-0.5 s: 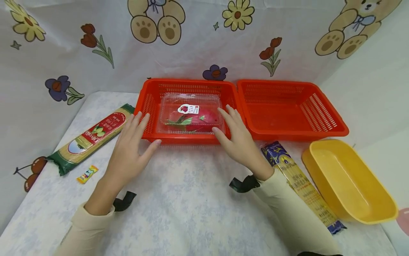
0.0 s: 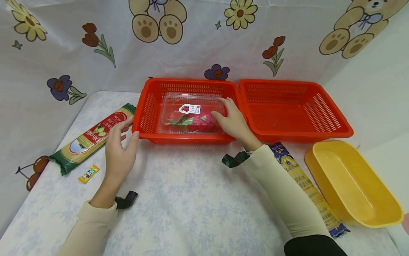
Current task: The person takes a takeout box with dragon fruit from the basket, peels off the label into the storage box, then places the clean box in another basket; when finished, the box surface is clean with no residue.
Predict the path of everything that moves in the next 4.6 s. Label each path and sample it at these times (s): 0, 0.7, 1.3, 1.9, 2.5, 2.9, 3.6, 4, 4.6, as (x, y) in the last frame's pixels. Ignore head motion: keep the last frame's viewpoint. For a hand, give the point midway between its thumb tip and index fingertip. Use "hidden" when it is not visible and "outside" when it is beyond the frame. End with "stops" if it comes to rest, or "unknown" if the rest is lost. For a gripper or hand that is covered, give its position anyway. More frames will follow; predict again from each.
clear takeout box with dragon fruit: (192, 114) (191, 114) (190, 114) (189, 114) (190, 112) (196, 109) (191, 107) (193, 121) (201, 166)
white dragon fruit label: (190, 109) (189, 110) (187, 109) (186, 109) (187, 105) (191, 102) (189, 95) (191, 110) (196, 158)
right hand: (217, 105) (216, 107) (216, 108) (215, 107) (217, 102) (222, 98) (230, 97) (236, 113) (243, 152)

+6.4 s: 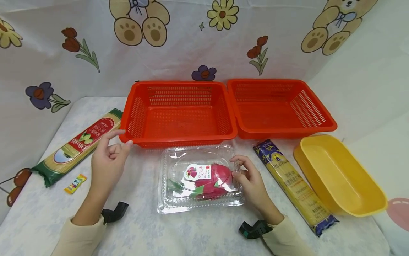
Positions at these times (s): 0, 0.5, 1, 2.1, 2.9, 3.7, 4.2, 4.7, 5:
left hand: (131, 137) (167, 172) stops
right hand: (236, 167) (236, 167) (235, 168) (249, 155) (210, 174) (210, 177) (205, 176) stops

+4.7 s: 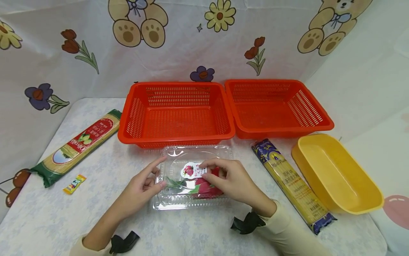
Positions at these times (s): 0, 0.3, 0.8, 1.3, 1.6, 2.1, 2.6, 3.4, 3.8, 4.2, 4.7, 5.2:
white dragon fruit label: (194, 170) (194, 171) (197, 167) (201, 167) (207, 164) (242, 153) (291, 153) (329, 165) (325, 169) (323, 171) stops
right hand: (204, 175) (205, 174) (208, 171) (210, 171) (217, 168) (253, 158) (301, 155) (338, 166) (333, 174) (330, 175) (336, 169) (333, 145)

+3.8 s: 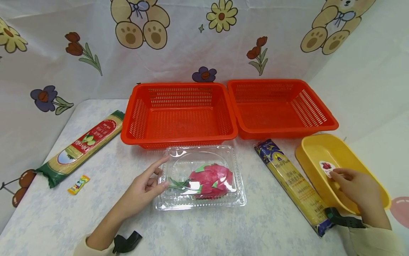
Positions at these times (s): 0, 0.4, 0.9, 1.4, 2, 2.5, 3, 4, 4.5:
clear takeout box with dragon fruit: (201, 178) (201, 178) (201, 178) (200, 178) (201, 177) (201, 177) (201, 177) (193, 182) (203, 169)
left hand: (171, 172) (171, 172) (171, 172) (171, 172) (171, 172) (171, 172) (170, 172) (166, 170) (170, 151)
right hand: (338, 174) (335, 175) (341, 170) (338, 145) (328, 133) (331, 126) stops

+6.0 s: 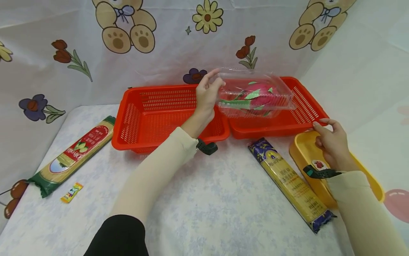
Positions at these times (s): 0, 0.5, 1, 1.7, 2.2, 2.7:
clear takeout box with dragon fruit: (254, 93) (267, 97) (270, 104) (277, 107) stops
left hand: (224, 74) (248, 76) (262, 85) (262, 99) (262, 103) (264, 105)

